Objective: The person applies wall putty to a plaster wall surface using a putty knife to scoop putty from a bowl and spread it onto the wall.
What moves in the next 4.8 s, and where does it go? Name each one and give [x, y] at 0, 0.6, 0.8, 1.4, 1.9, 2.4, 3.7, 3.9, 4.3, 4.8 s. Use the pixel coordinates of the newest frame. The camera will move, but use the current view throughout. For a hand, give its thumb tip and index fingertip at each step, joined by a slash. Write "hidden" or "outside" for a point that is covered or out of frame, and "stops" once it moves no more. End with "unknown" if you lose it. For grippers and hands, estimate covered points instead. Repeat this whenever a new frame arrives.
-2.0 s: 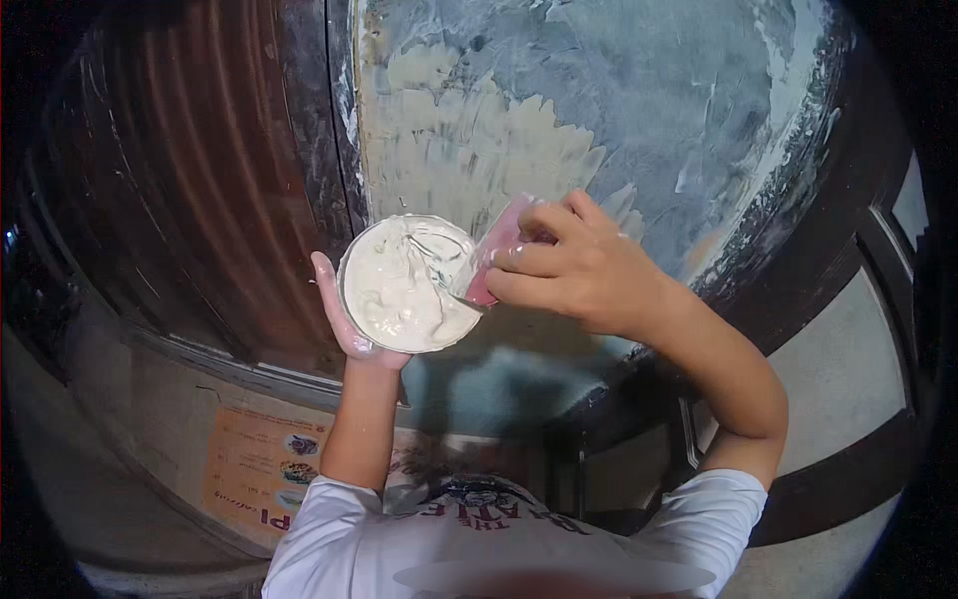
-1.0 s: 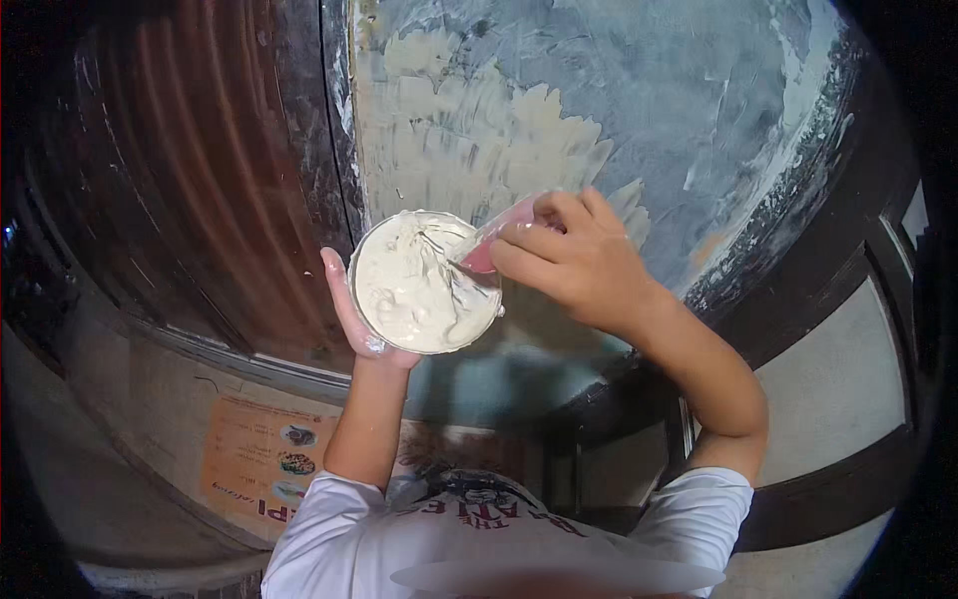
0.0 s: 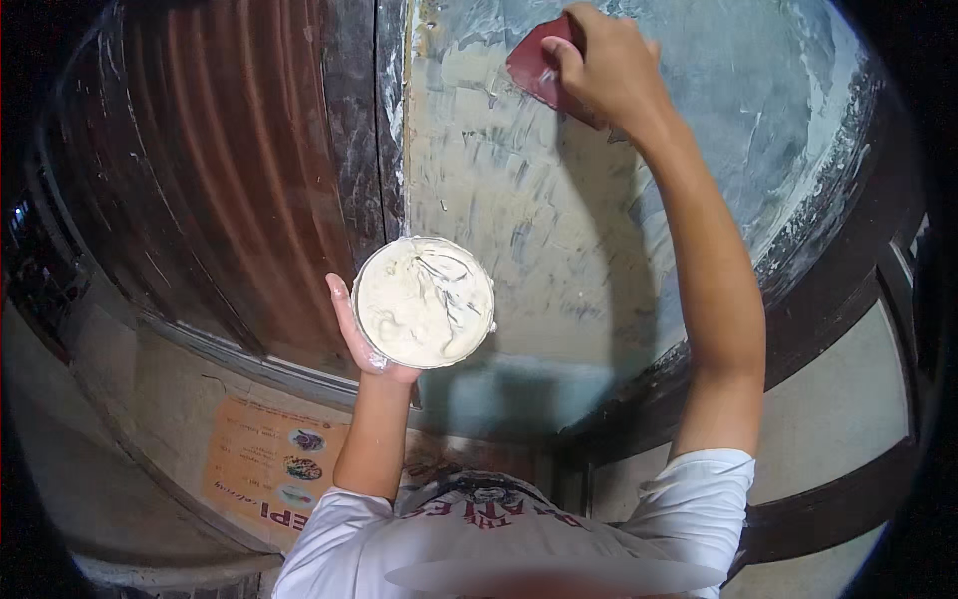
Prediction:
round bowl of white putty: [424, 302] [413, 307] [414, 307] [423, 305] [431, 302] [465, 307] [472, 324] [458, 321] [435, 315] [432, 313]
red plastic putty scraper: [549, 69] [551, 59] [531, 88] [551, 49] [513, 256] [564, 293] [601, 104] [575, 78] [574, 66] [568, 77]
right hand: [551, 41]/[570, 32] [557, 34]/[575, 22] [535, 63]/[549, 41] [562, 21]/[577, 10] [568, 261]/[538, 251] [580, 340]/[563, 325] [621, 85]/[628, 60] [597, 49]/[606, 35] [594, 36]/[602, 23] [585, 42]/[595, 22]

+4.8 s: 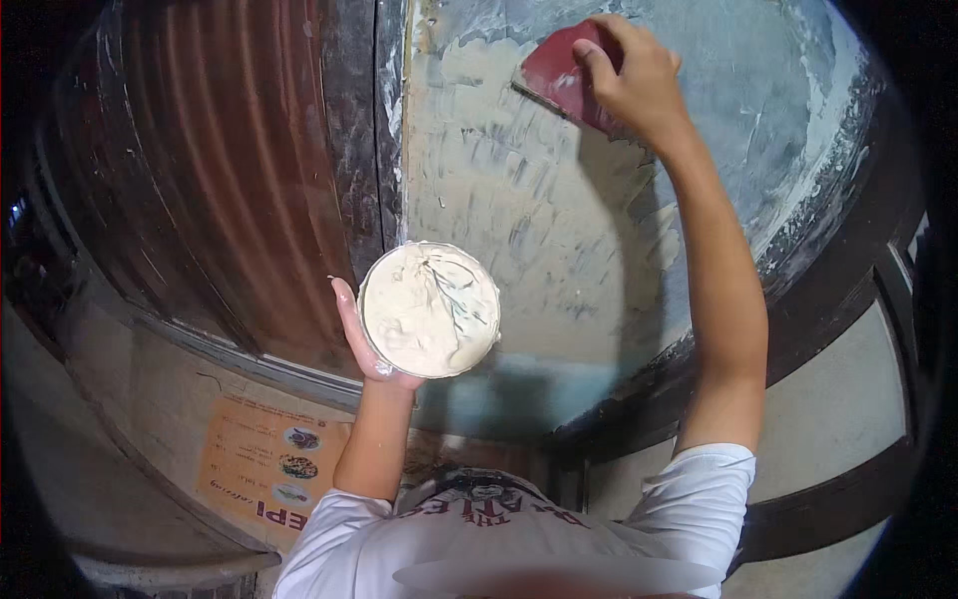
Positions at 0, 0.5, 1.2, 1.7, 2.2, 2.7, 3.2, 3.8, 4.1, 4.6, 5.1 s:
round bowl of white putty: [428, 310] [429, 311] [424, 321] [433, 325] [471, 329] [476, 360] [486, 383] [467, 368] [449, 355] [441, 356] [441, 353]
red plastic putty scraper: [567, 75] [558, 76] [591, 54] [603, 71] [562, 284] [559, 307] [553, 346] [537, 362] [511, 355] [491, 339] [504, 335]
left hand: [331, 283]/[413, 248] [332, 284]/[412, 250] [328, 296]/[408, 259] [333, 297]/[416, 262] [369, 291]/[462, 261] [388, 332]/[471, 303] [410, 358]/[475, 334] [391, 344]/[457, 320] [374, 332]/[439, 308] [361, 330]/[430, 306] [364, 327]/[432, 305]
right hand: [585, 40]/[594, 21] [576, 43]/[588, 24] [612, 22]/[620, 10] [628, 51]/[627, 41] [558, 243]/[551, 246] [581, 285]/[567, 280] [567, 328]/[559, 324] [563, 364]/[549, 357] [537, 367]/[513, 359] [516, 353]/[495, 343] [532, 345]/[522, 334]

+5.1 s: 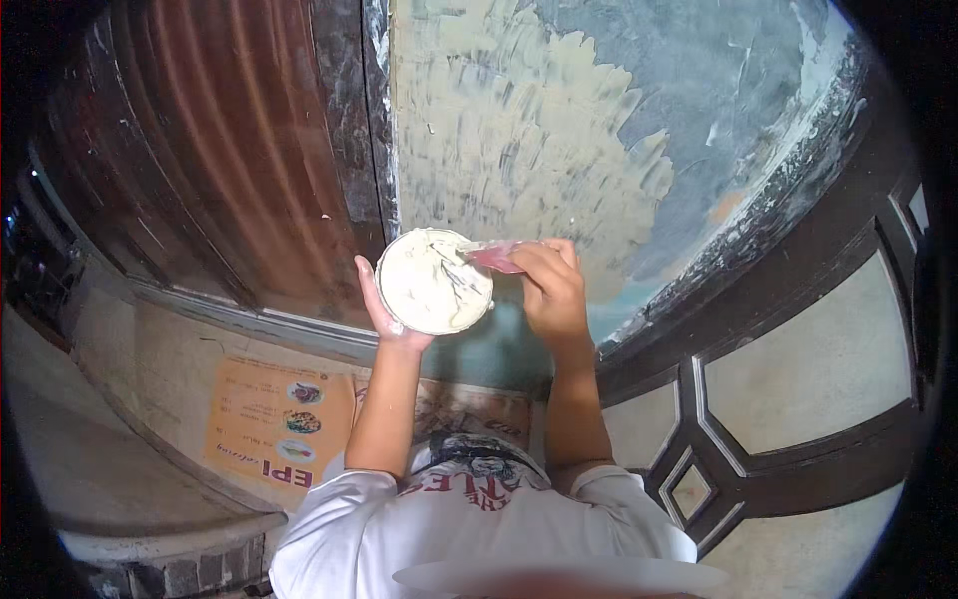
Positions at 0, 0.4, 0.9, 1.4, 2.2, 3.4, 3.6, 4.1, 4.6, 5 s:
round bowl of white putty: [434, 282] [441, 287] [432, 286] [428, 286] [426, 286] [427, 232] [444, 223] [504, 232] [516, 232] [512, 228]
red plastic putty scraper: [497, 258] [568, 169] [582, 6] [576, 12] outside [503, 165] [524, 199] [566, 186] [586, 184] [569, 178]
left hand: [356, 258]/[424, 233] [364, 265]/[428, 239] [359, 263]/[421, 238] [355, 264]/[417, 238] [352, 263]/[417, 240] [331, 208]/[417, 174] [337, 196]/[429, 159] [386, 192]/[490, 156] [402, 192]/[506, 160] [401, 188]/[500, 158]
right hand: [526, 268]/[514, 255] [585, 158]/[597, 151] outside outside outside [553, 159]/[526, 142] [563, 206]/[541, 197] [595, 196]/[578, 187] [612, 196]/[603, 181] [593, 189]/[584, 175]

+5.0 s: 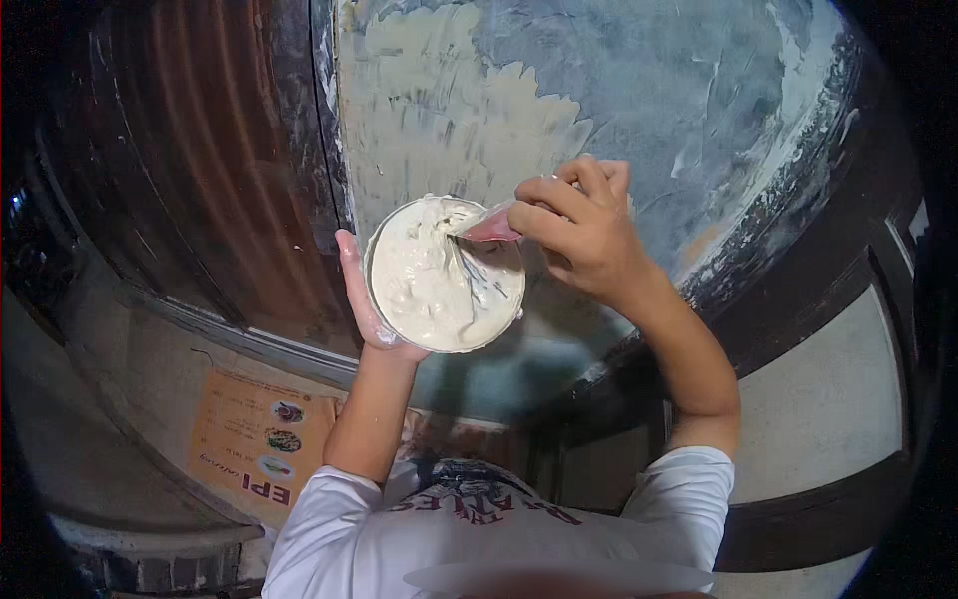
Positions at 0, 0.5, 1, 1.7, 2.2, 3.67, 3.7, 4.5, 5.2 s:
round bowl of white putty: [445, 274] [437, 268] [415, 263] [400, 266] [387, 270] [396, 256] [398, 255] [416, 267] [413, 272]
red plastic putty scraper: [497, 223] [507, 168] [546, 28] [541, 21] [557, 17] [476, 231] [479, 232] [465, 227] [491, 167]
left hand: [337, 234]/[435, 202] [335, 230]/[428, 199] [315, 231]/[403, 197] [304, 239]/[387, 203] [294, 245]/[375, 209] [296, 225]/[383, 185] [297, 224]/[386, 185] [310, 232]/[404, 194] [310, 236]/[402, 200]
right hand: [526, 234]/[510, 220] [543, 172]/[528, 151] outside outside outside [511, 252]/[489, 244] [511, 258]/[489, 248] [498, 248]/[477, 235] [534, 172]/[518, 147]

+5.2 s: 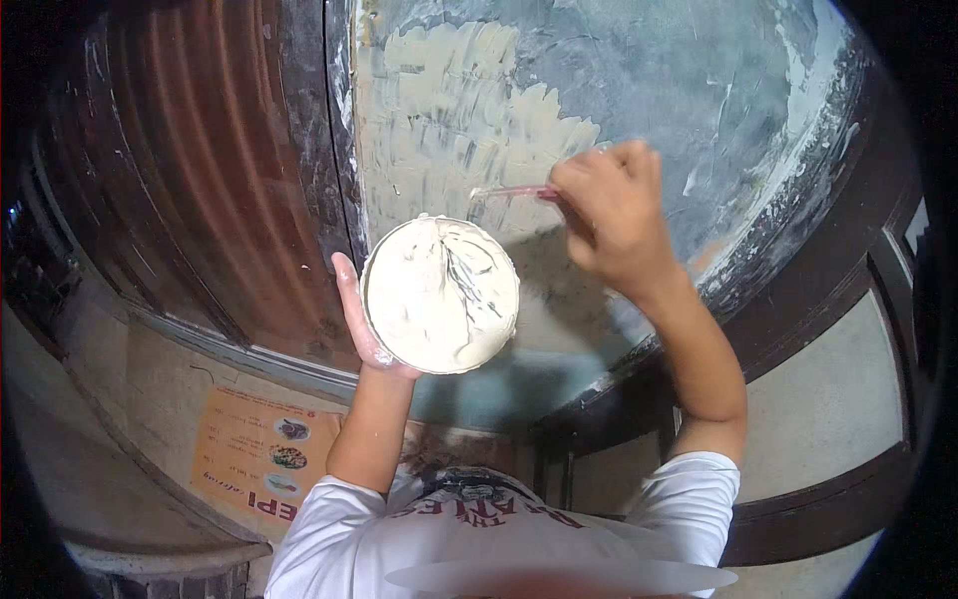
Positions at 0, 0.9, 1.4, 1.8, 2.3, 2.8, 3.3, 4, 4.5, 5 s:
round bowl of white putty: [440, 295] [413, 293] [411, 292] [408, 293] [412, 295] [413, 298] [424, 292] [426, 266] [436, 273] [432, 276]
red plastic putty scraper: [524, 192] [578, 65] [579, 58] [575, 59] [580, 42] [609, 39] [626, 35] [510, 292] [524, 249] [505, 247]
left hand: [331, 259]/[427, 222] [312, 264]/[399, 225] [310, 266]/[396, 224] [309, 267]/[394, 228] [312, 267]/[397, 230] [313, 268]/[399, 231] [323, 257]/[412, 225] [322, 233]/[413, 198] [328, 236]/[420, 202] [326, 236]/[420, 204]
right hand: [565, 197]/[553, 173] [589, 38]/[608, 18] [586, 31]/[607, 11] [583, 31]/[603, 9] [587, 18]/outside [617, 13]/[638, 1] [640, 14]/[648, 9] [545, 317]/[521, 303] [565, 257]/[540, 233] [534, 248]/[518, 224]

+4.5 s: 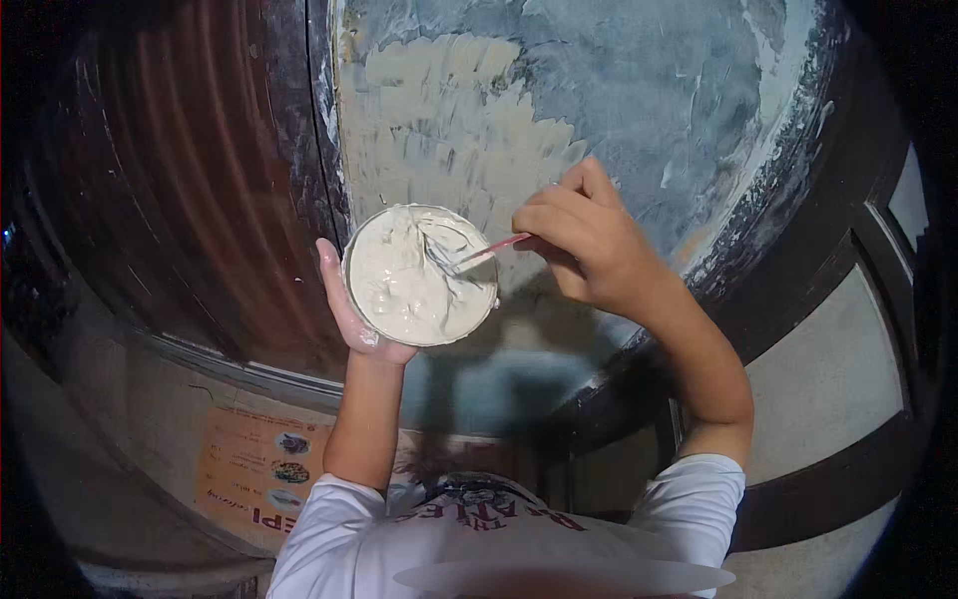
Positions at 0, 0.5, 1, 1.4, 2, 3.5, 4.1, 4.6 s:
round bowl of white putty: [421, 276] [417, 279] [402, 282] [389, 288] [385, 276] [385, 304] [386, 305] [394, 301]
red plastic putty scraper: [501, 246] [483, 246] [465, 224] [570, 79] [548, 85] [599, 67] [564, 101] [563, 97]
left hand: [317, 245]/[403, 208] [315, 246]/[403, 211] [304, 248]/[390, 216] [300, 257]/[378, 228] [299, 249]/[371, 220] [290, 281]/[367, 246] [293, 281]/[369, 246] [303, 273]/[382, 242]
right hand: [542, 252]/[515, 229] [512, 246]/[494, 223] [497, 217]/[477, 198] [578, 55]/[587, 35] [560, 62]/[571, 43] [608, 44]/[622, 33] [579, 70]/[593, 56] [584, 64]/[600, 50]

